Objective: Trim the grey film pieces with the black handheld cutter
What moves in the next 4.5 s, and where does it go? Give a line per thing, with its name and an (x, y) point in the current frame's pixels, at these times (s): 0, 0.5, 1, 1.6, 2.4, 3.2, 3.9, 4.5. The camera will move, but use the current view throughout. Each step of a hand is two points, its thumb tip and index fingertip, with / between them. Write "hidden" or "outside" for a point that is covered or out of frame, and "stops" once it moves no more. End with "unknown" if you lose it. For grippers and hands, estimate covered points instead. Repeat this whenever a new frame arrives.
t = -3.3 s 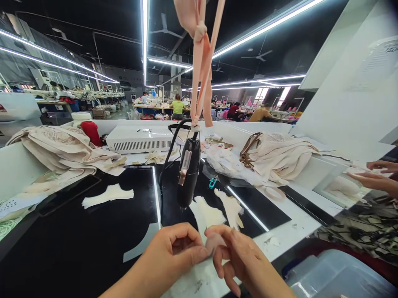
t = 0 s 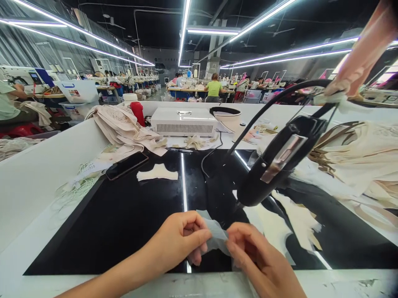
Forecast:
translucent grey film piece: (216, 235) (211, 234) (213, 227) (204, 224) (203, 224) (201, 224) (202, 224) (205, 216)
left hand: (216, 234)/(207, 240) (217, 234)/(210, 239) (214, 229)/(208, 237) (194, 220)/(194, 222) (193, 223)/(191, 230) (191, 222)/(190, 229) (191, 223)/(190, 229) (209, 233)/(209, 227)

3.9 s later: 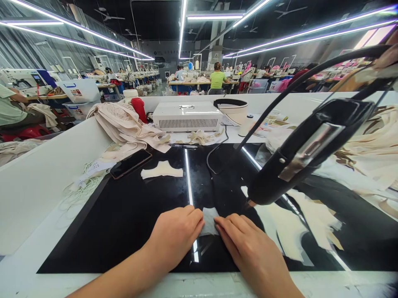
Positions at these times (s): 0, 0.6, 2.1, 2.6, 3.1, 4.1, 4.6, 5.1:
black handheld cutter: (303, 153) (303, 153) (303, 153) (287, 153) (272, 152) (277, 163) (271, 163) (267, 162)
translucent grey film piece: (210, 221) (213, 213) hidden hidden hidden (227, 237) stops
left hand: (199, 220)/(197, 226) (219, 231)/(218, 225) unknown
right hand: (222, 224)/(217, 223) (224, 225)/(216, 222) (277, 187)/(318, 139) unknown

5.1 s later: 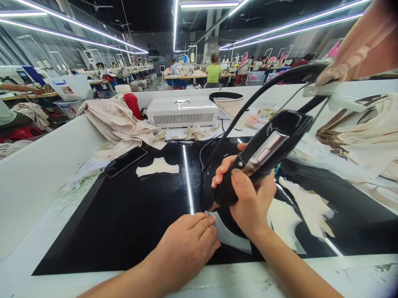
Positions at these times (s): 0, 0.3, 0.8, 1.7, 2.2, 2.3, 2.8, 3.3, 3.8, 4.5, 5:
black handheld cutter: (261, 156) (256, 156) (351, 179) (364, 190) (365, 191) (363, 191) (367, 191) (370, 191) (356, 189) (387, 201) (388, 196)
translucent grey film piece: (223, 231) (223, 232) (222, 231) (222, 229) (220, 222) (217, 219) (213, 216) (213, 216) (212, 215) (211, 214) (216, 227)
left hand: (223, 243)/(215, 234) (225, 243)/(216, 233) (227, 251)/(222, 234) (224, 251)/(223, 230) (246, 271)/(243, 249) (251, 273)/(247, 250) (255, 270)/(249, 243) (251, 269)/(249, 244) (250, 267)/(249, 244) (248, 265)/(248, 241) (201, 247)/(207, 225)
right hand: (230, 169)/(241, 157) (226, 168)/(236, 160) (293, 190)/(296, 166) (301, 201)/(308, 172) (302, 202)/(309, 180) (302, 203)/(308, 184) (304, 205)/(309, 196) (309, 204)/(312, 194) (301, 199)/(306, 188) (321, 216)/(320, 181) (320, 216)/(307, 174)

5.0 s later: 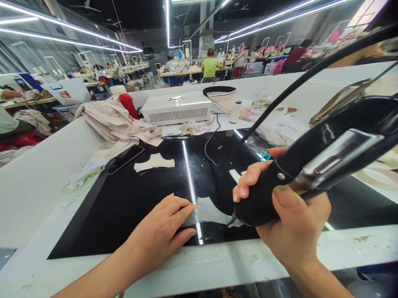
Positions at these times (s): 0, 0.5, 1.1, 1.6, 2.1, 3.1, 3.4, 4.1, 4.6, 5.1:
black handheld cutter: (320, 164) (221, 159) (214, 162) (216, 166) (216, 166) (212, 171) (218, 164) (234, 159) (252, 178) (252, 176)
translucent grey film piece: (207, 212) (196, 220) (194, 222) (193, 224) (193, 225) (186, 227) (196, 225) (205, 218) stops
left hand: (194, 230)/(199, 211) (182, 228)/(184, 222) (183, 226)/(183, 228) (181, 230)/(185, 225) (177, 238)/(184, 230) (172, 229)/(178, 226) (178, 234)/(186, 229) (195, 237)/(206, 210) (196, 239)/(209, 207) (194, 242)/(207, 209)
right hand: (271, 184)/(272, 154) (189, 179)/(201, 156) (183, 183)/(196, 169) (185, 187)/(198, 166) (185, 186)/(197, 170) (180, 195)/(193, 170) (185, 188)/(197, 166) (201, 180)/(213, 156) (225, 188)/(234, 165) (227, 188)/(235, 165)

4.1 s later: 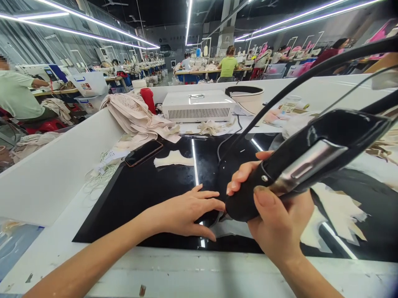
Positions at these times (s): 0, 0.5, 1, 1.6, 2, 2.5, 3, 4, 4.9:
black handheld cutter: (302, 164) (324, 189) (325, 187) (328, 178) (301, 159) (313, 167) (316, 166) (300, 180) (349, 168)
translucent grey film piece: (228, 223) (229, 223) (231, 223) (234, 224) (236, 225) (235, 226) (238, 228) (223, 233) (216, 213)
left hand: (217, 242)/(229, 215) (218, 245)/(233, 212) (216, 247)/(231, 214) (218, 251)/(231, 237) (219, 252)/(232, 238) (218, 251)/(232, 242) (218, 251)/(232, 234) (219, 256)/(236, 218) (195, 202)/(196, 207)
right hand: (253, 184)/(261, 159) (283, 197)/(287, 171) (288, 197)/(289, 171) (292, 187)/(293, 162) (261, 172)/(267, 153) (268, 182)/(270, 160) (280, 172)/(288, 151) (256, 198)/(258, 168) (291, 177)/(297, 157)

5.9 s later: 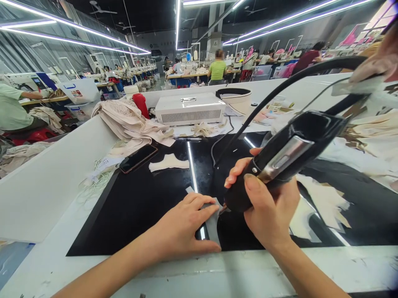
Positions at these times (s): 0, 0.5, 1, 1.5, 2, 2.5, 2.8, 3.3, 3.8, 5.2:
black handheld cutter: (281, 160) (284, 166) (295, 176) (306, 188) (328, 174) (316, 166) (303, 171) (316, 175) (309, 176) (305, 183)
translucent grey film piece: (212, 219) (212, 220) (212, 220) (213, 221) (219, 209) (223, 224) (219, 224) (222, 224) (221, 223) (221, 220)
left hand: (220, 253)/(221, 210) (219, 254)/(221, 212) (220, 253)/(223, 211) (219, 254)/(224, 213) (212, 225)/(217, 221) (219, 235)/(226, 227) (220, 240)/(229, 229) (220, 240)/(228, 228) (220, 239)/(228, 228) (215, 252)/(226, 233)
right hand: (241, 172)/(253, 155) (242, 180)/(252, 161) (253, 198)/(256, 170) (260, 209)/(259, 178) (280, 185)/(286, 163) (267, 182)/(272, 159) (257, 193)/(263, 166) (267, 194)/(270, 167) (259, 195)/(266, 169) (257, 206)/(260, 176)

